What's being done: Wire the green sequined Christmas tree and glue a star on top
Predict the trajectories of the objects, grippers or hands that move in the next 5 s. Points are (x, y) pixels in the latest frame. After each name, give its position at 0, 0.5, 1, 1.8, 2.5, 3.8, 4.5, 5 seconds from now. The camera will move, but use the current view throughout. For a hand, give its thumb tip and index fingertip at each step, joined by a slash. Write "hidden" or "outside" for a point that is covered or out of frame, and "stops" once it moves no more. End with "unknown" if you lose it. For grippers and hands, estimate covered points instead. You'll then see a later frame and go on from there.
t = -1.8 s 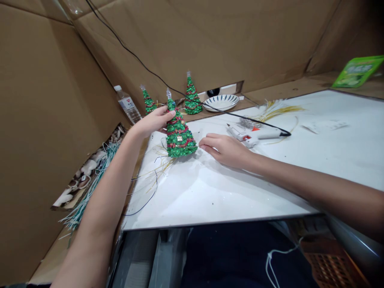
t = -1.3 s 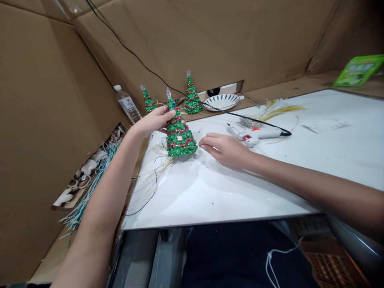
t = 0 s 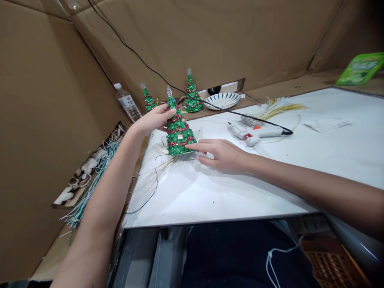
right hand: (199, 157)/(186, 147) (200, 156)/(187, 147) (207, 142)/(205, 143) (205, 143)/(204, 145) (204, 145)/(204, 146) (205, 146)/(203, 148) stops

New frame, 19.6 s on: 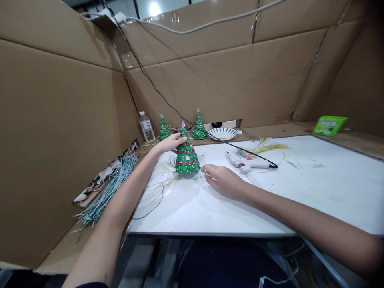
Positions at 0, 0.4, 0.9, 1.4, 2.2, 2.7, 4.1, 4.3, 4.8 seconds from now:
green sequined Christmas tree with red garland: (187, 155) (187, 155) (187, 155) (188, 156) (175, 143) (177, 143) (176, 102) (179, 104) (182, 102)
wooden-handled awl: hidden hidden hidden (216, 162) (219, 177) stops
left hand: (189, 138)/(189, 140) (189, 139)/(188, 139) (189, 138)/(188, 140) (191, 139)/(189, 137) (180, 126)/(174, 126) (181, 124)/(175, 123) (182, 129)/(154, 79) (181, 132)/(152, 85) (178, 137)/(166, 94)
right hand: (208, 176)/(205, 177) (208, 175)/(204, 175) (208, 175)/(204, 176) (216, 165)/(211, 163) (201, 149)/(204, 147) (169, 112)/(173, 115) (190, 56)/(190, 63) (191, 43)/(192, 53) (179, 28)/(183, 42)

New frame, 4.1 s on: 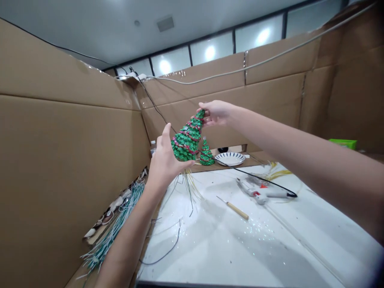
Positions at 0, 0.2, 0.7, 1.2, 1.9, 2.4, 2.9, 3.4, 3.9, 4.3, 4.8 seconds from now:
green sequined Christmas tree with red garland: (189, 138) (190, 139) (195, 139) (196, 144) (194, 141) (203, 148) (201, 160) stops
left hand: (196, 162)/(172, 124) (195, 165)/(169, 127) (192, 170)/(180, 132) (199, 179)/(195, 138) (196, 167)/(181, 135) (201, 167)/(177, 134) (194, 173)/(191, 147) (193, 167)/(195, 145) (197, 154)/(199, 144) (197, 154)/(197, 145) (200, 154)/(195, 148)
right hand: (198, 104)/(199, 109) (200, 97)/(201, 103) (192, 93)/(195, 101) (189, 99)/(191, 106) unknown

